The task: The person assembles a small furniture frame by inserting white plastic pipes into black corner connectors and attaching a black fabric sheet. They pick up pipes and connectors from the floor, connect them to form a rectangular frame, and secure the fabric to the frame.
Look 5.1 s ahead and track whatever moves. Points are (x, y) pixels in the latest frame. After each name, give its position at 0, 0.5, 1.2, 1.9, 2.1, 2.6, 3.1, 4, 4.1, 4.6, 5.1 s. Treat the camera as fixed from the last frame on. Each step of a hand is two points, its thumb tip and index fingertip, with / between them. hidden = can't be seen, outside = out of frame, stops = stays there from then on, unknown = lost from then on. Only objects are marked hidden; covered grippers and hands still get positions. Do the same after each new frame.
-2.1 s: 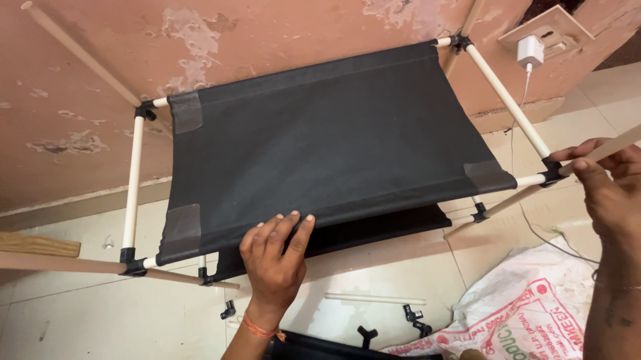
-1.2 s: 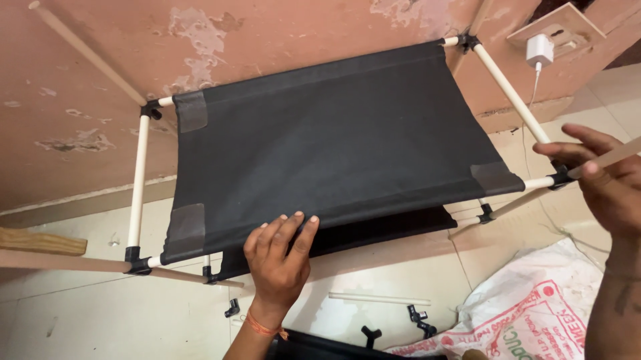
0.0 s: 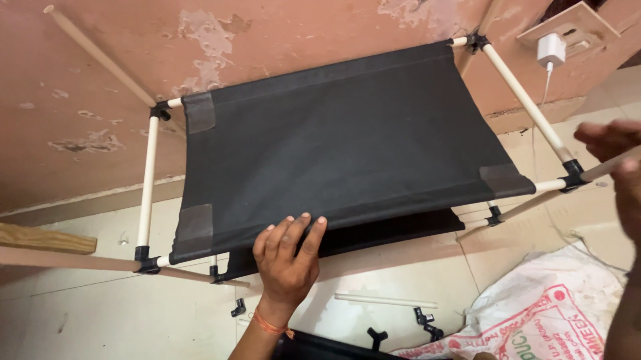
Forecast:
pipe rack with black fabric shelves: (339, 150) (335, 151) (334, 152) (334, 154) (333, 153) (336, 152) (334, 154) (332, 154) (330, 156) stops
white plastic pipe: (68, 260) (68, 260) (68, 260) (43, 264) (42, 265) (48, 260) (46, 262) (45, 267) (38, 269) (33, 270) (45, 259)
white plastic pipe: (615, 164) (627, 151) (625, 155) (622, 155) (622, 155) (626, 156) (630, 155) (616, 159) (607, 166) (611, 155) (614, 155)
left hand: (311, 233)/(322, 219) (310, 233)/(320, 218) (115, 274)/(54, 283) (126, 267)/(140, 242) (124, 269)/(142, 249) (132, 265)/(149, 257) (128, 261)/(143, 262) (126, 265)/(126, 245) (124, 266)/(115, 249) (81, 275)/(102, 255) (92, 230)/(110, 238)
right hand: (620, 156)/(601, 133) (618, 148)/(617, 155) (625, 149)/(616, 154) (623, 158)/(615, 157) (620, 154)/(616, 160) (625, 154)/(615, 165) (628, 153)/(616, 165) (621, 156)/(610, 166) (620, 150)/(612, 165) (611, 118)/(618, 165) (626, 110)/(618, 156)

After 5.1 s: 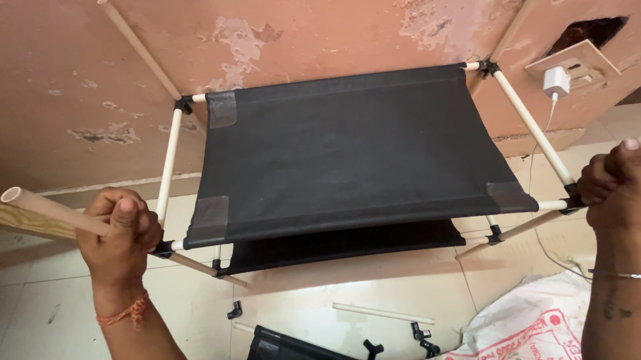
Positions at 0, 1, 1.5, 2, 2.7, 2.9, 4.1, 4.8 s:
left hand: (124, 199)/(137, 210) (105, 185)/(121, 202) (120, 191)/(128, 207) (132, 207)/(144, 215) (117, 188)/(130, 203) (113, 188)/(128, 203) (104, 199)/(118, 206) (136, 214)/(157, 212)
right hand: (634, 139)/(623, 182) (632, 139)/(618, 179) (627, 140)/(621, 181) (619, 145)/(625, 191) (629, 142)/(618, 178) (629, 142)/(618, 174) (630, 143)/(619, 181) (617, 150)/(625, 189)

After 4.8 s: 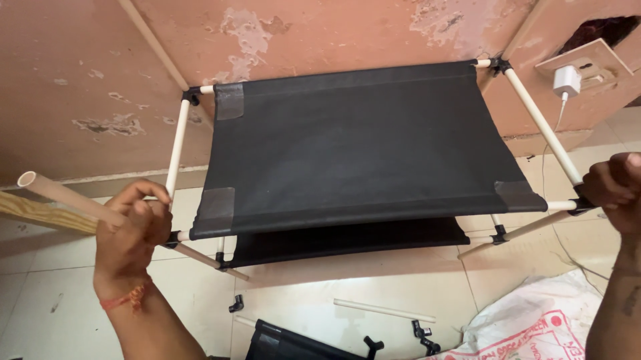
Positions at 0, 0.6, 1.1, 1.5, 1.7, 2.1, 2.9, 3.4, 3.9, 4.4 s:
left hand: (142, 204)/(162, 203) (125, 183)/(141, 199) (128, 185)/(140, 199) (174, 203)/(183, 198) (177, 204)/(186, 201) (165, 200)/(175, 198) stops
right hand: (626, 150)/(633, 190) outside/(624, 185) (636, 145)/(621, 186) (616, 168)/(618, 191) (625, 168)/(627, 187) (636, 146)/(629, 184) outside/(629, 183) outside/(627, 189) (614, 164)/(627, 192) (639, 157)/(635, 186)

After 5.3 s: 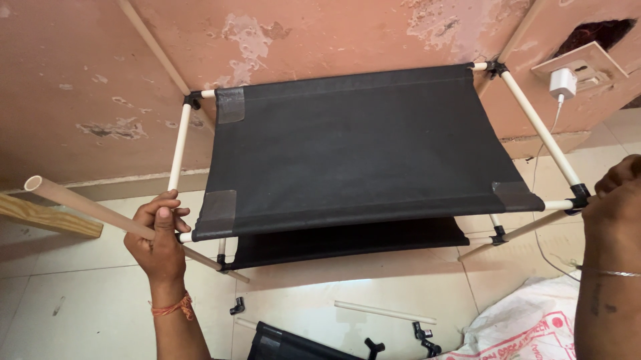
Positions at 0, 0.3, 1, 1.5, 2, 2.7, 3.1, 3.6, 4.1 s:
white plastic pipe: (621, 187) (608, 196) hidden hidden hidden hidden hidden hidden hidden
white plastic pipe: (521, 29) (521, 29) (521, 29) (526, 26) (527, 24) (525, 26) (529, 25) (532, 28) (534, 24)
right hand: (633, 159)/(627, 176) (602, 175)/(610, 178) (533, 47)/(561, 19) (522, 48)/(531, 40) (524, 50)/(533, 44) (519, 51)/(534, 42) (524, 46)/(532, 39) (525, 45)/(541, 39) (526, 45)/(542, 38)

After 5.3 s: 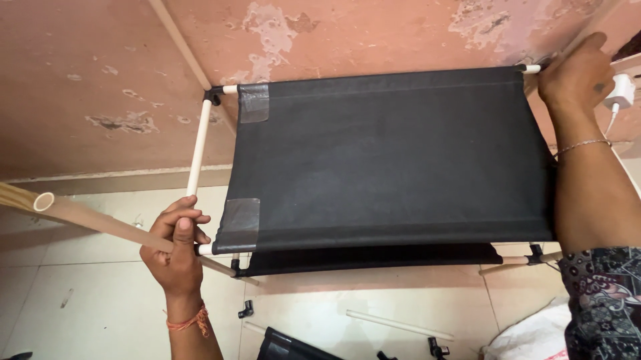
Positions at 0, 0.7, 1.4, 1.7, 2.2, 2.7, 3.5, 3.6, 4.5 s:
white plastic pipe: (114, 226) (115, 224) (109, 222) (108, 225) (106, 228) (105, 226) (101, 222) (102, 222) (98, 226)
right hand: (562, 62)/(589, 51) (439, 184)/(461, 137) (504, 242)/(501, 208) (512, 243)/(500, 211) (513, 242)/(498, 212) (492, 255)/(518, 206) (626, 213)/(625, 193) (627, 212)/(617, 201) outside/(612, 219)

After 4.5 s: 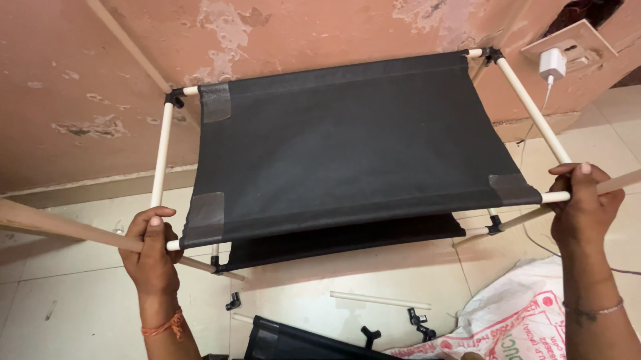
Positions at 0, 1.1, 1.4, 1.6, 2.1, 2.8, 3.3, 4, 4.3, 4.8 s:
pipe rack with black fabric shelves: (346, 148) (357, 150) (356, 146) (357, 147) (355, 144) (360, 145) (353, 140) stops
white plastic pipe: (70, 229) (62, 231) (60, 231) (66, 231) (65, 230) (61, 218) stops
white plastic pipe: (620, 181) (616, 182) (603, 181) (603, 181) (603, 181) hidden hidden hidden hidden hidden
left hand: (156, 215)/(170, 215) (148, 218)/(164, 212) (148, 218)/(165, 211) (150, 219)/(166, 211) (147, 218)/(164, 210) (100, 194)/(145, 174) (157, 138)/(167, 133) (160, 141)/(173, 133) (164, 141)/(176, 132) (166, 142)/(177, 132)
right hand: (582, 162)/(554, 179) (582, 169)/(595, 160) (556, 188)/(626, 189) (542, 192)/(622, 189) (421, 253)/(422, 252) unknown

